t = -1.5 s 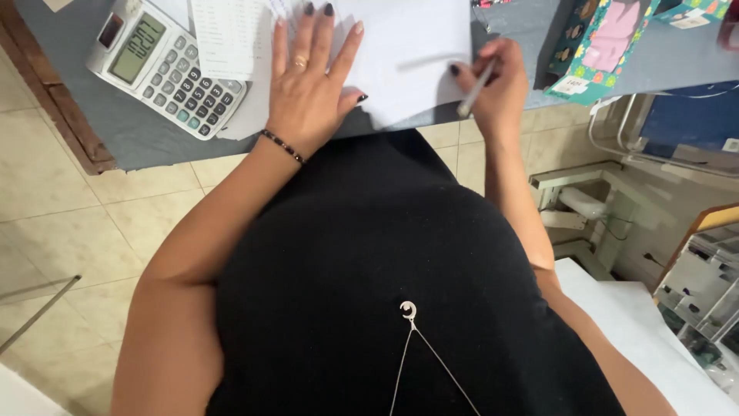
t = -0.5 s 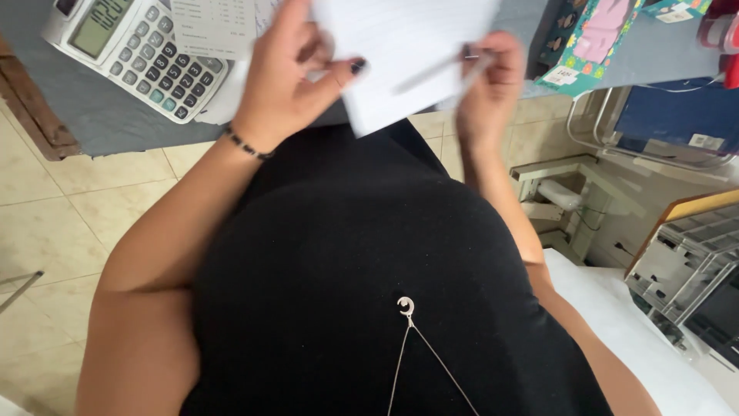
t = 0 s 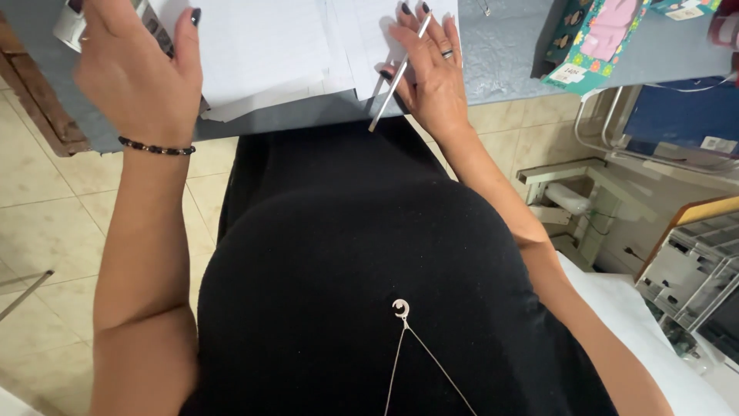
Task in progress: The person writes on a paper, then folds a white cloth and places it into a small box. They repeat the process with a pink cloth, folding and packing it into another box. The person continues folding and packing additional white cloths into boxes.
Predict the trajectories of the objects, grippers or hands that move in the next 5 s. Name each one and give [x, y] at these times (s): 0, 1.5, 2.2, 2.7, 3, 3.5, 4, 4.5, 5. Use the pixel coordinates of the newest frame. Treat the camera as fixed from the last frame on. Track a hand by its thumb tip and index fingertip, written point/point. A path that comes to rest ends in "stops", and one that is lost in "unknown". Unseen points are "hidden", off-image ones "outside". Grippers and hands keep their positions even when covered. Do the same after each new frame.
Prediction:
silver pen: [400, 73] [445, 10] [455, 6] [450, 9] [453, 8] [458, 6] [466, 4] stops
left hand: [184, 5]/outside [364, 87]/[356, 29] stops
right hand: [380, 64]/[391, 26] [373, 3]/[403, 30] [378, 3]/[414, 32] [379, 3]/[412, 32] [381, 2]/[415, 32] [384, 1]/[422, 29] stops

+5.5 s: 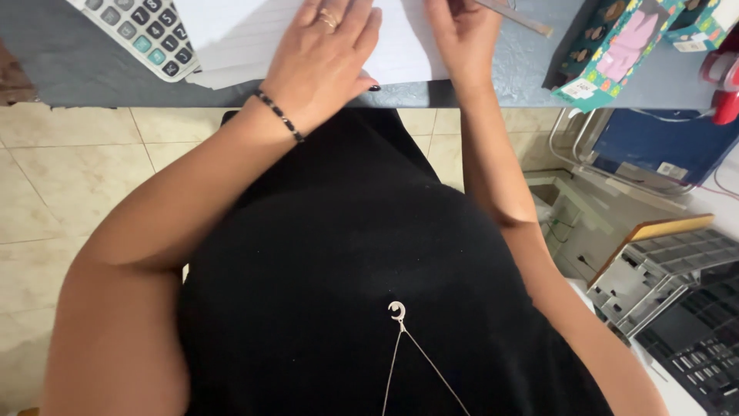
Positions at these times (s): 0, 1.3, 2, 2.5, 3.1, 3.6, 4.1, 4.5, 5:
silver pen: [503, 12] [484, 13] [481, 12] [488, 11] [489, 15] [487, 15] [499, 19] [488, 16] [493, 12]
left hand: [373, 83]/[372, 8] [392, 74]/[398, 9] [393, 70]/[402, 3] [393, 69]/[399, 9] [398, 71]/[410, 10] [395, 70]/[408, 10] [387, 71]/[389, 17] [402, 71]/[417, 10] [400, 73]/[423, 5]
right hand: outside/[441, 10] outside/[434, 14] outside/[441, 17] outside/[446, 21] outside/[446, 21] outside/[446, 18] outside/[443, 15] outside/[439, 8] outside

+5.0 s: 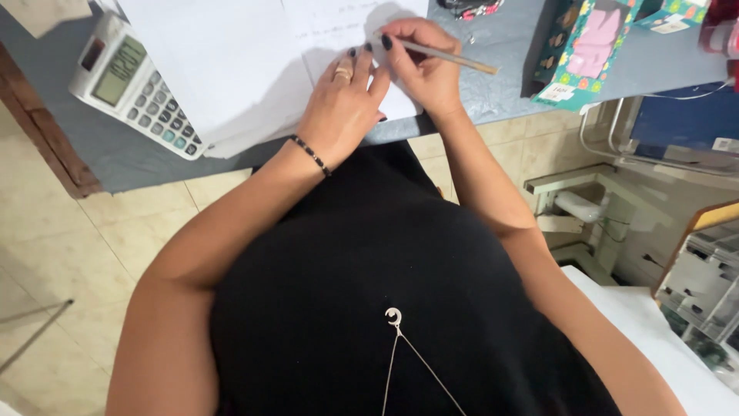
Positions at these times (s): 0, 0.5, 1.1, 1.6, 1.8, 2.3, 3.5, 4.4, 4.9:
right hand: [389, 38]/[386, 32] [394, 43]/[388, 32] [394, 41]/[387, 32] [393, 39]/[387, 32] [393, 39]/[387, 32] [395, 39]/[388, 32] [384, 42]/[382, 40] [408, 41]/[406, 41] [406, 43]/[405, 43]

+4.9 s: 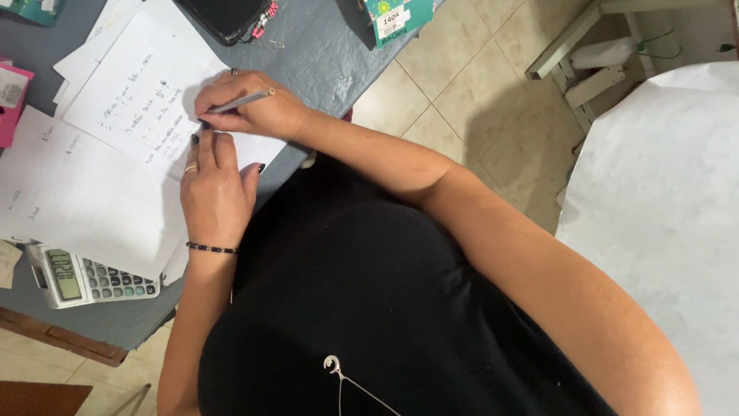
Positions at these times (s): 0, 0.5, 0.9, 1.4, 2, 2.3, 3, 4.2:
silver pen: [237, 103] [234, 102] [240, 97] [242, 97] [239, 103] [238, 100] [255, 78] [279, 99]
left hand: [256, 166]/[221, 132] [254, 167]/[218, 131] [255, 168]/[223, 136] [253, 165]/[220, 139] [259, 169]/[224, 149] [259, 169]/[222, 149] [267, 177]/[224, 145] [227, 164]/[219, 150]
right hand: [200, 119]/[201, 118] [196, 119]/[199, 121] [200, 114]/[198, 114] [211, 109]/[202, 107] [202, 124]/[201, 127] [200, 119]/[200, 119] [216, 90]/[216, 91] [278, 104]/[269, 94]

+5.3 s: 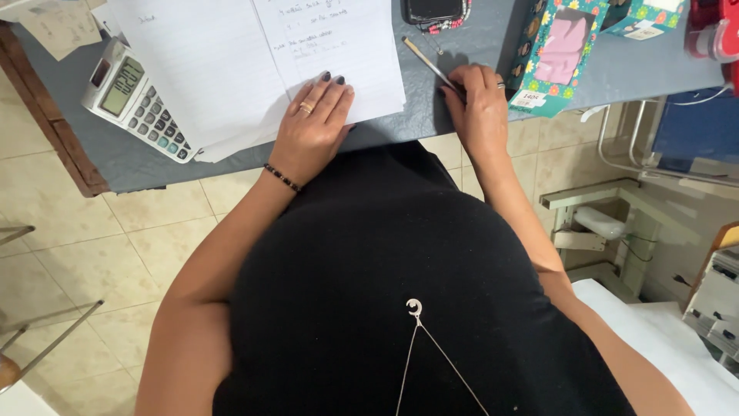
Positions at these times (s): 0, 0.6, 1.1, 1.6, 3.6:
silver pen: [433, 67] [435, 66] [446, 77] stops
empty teal floral box: hidden hidden hidden outside [509, 43]
left hand: [355, 117]/[350, 91] [351, 113]/[348, 90] [378, 52]/[391, 5] [454, 24]/outside [427, 42]/[457, 7]

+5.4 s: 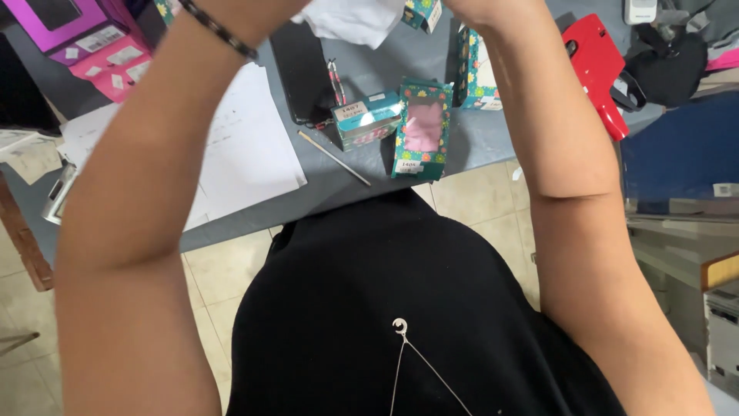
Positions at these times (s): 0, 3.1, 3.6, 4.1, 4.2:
white cloth: [352, 17] [222, 165] [202, 189] [202, 194] [195, 195]
left hand: [346, 25]/[289, 34] [169, 203]/[105, 144] [178, 183]/[194, 171] [191, 202]/[178, 205] [191, 200]/[184, 203]

